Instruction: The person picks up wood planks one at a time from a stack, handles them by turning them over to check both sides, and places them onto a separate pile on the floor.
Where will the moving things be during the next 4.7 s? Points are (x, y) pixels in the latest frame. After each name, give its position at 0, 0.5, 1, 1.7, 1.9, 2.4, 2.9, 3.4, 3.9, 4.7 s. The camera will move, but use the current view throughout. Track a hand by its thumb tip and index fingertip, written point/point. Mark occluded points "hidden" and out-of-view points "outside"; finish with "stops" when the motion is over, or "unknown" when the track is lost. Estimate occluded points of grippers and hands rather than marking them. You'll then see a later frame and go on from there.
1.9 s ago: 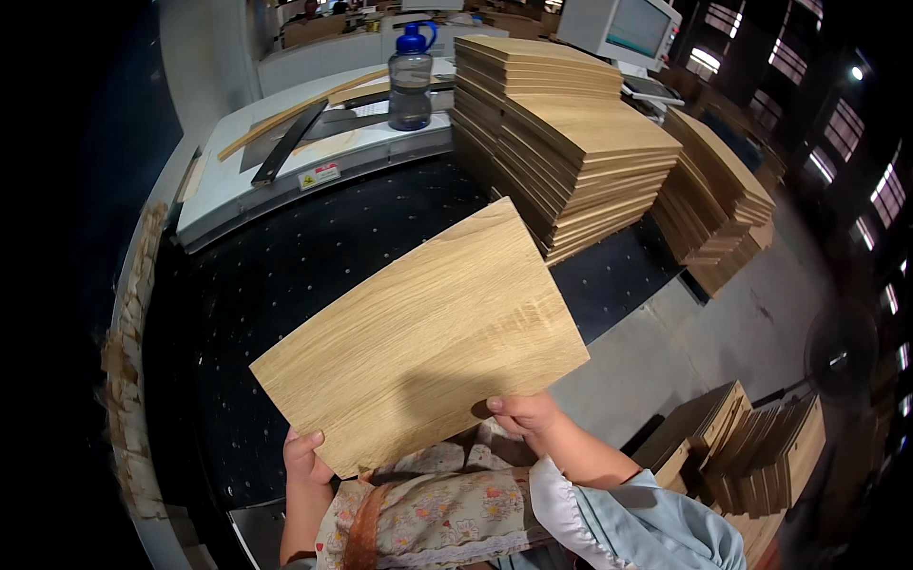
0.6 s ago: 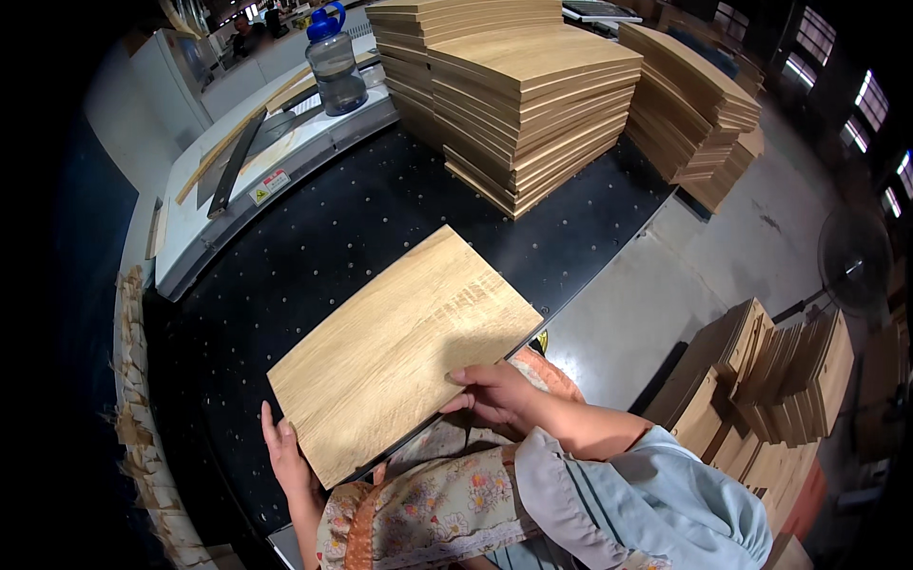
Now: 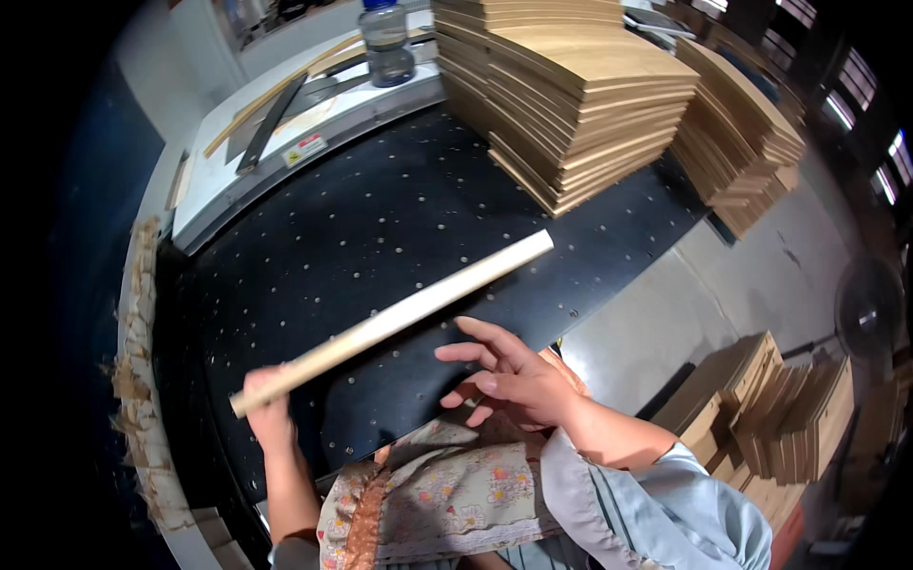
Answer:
light oak wood plank: (395, 319) (369, 266) (368, 261) (365, 279) (370, 291) (364, 294) (323, 298) (326, 303) (325, 300) (333, 297)
left hand: (283, 381)/(275, 370) (272, 307)/(268, 297) (260, 304)/(271, 294) (261, 314)/(272, 309) (269, 317)/(281, 315) (254, 343)/(267, 337) unknown
right hand: (481, 374)/(459, 328) (514, 366)/(498, 350) (479, 389)/(469, 371) (473, 393)/(460, 374) (472, 351)/(459, 337) (424, 295)/(396, 290) (377, 309)/(355, 310) (359, 326)/(343, 330) (350, 336)/(335, 338) (367, 312)/(349, 319)

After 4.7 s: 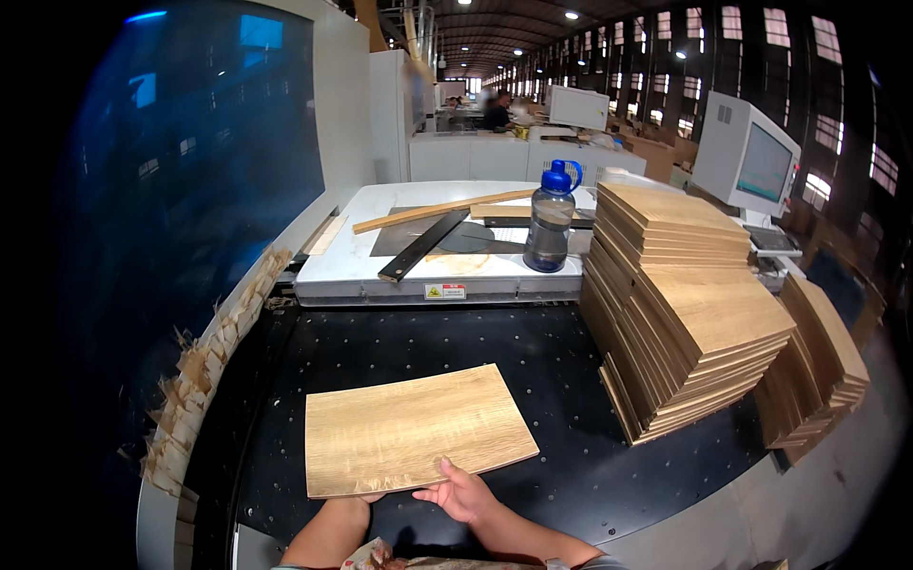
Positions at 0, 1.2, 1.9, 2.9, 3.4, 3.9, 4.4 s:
light oak wood plank: (419, 432) (420, 435) (415, 435) (448, 407) (445, 409) (416, 404) (386, 378)
right hand: (443, 459)/(422, 454) (455, 473)/(436, 459) (453, 471)/(432, 459) (495, 451)/(471, 432) (489, 452)/(466, 435) (452, 423)/(440, 414) (406, 388)/(399, 392)

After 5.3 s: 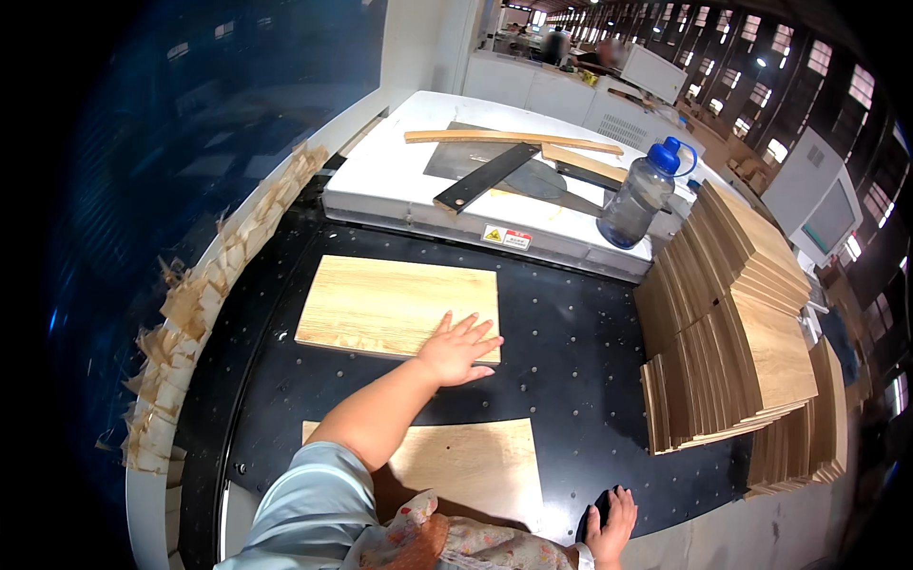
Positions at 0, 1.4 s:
light oak wood plank: (402, 308) (359, 252)
left hand: (489, 373)/(498, 338) (429, 302)/(404, 266)

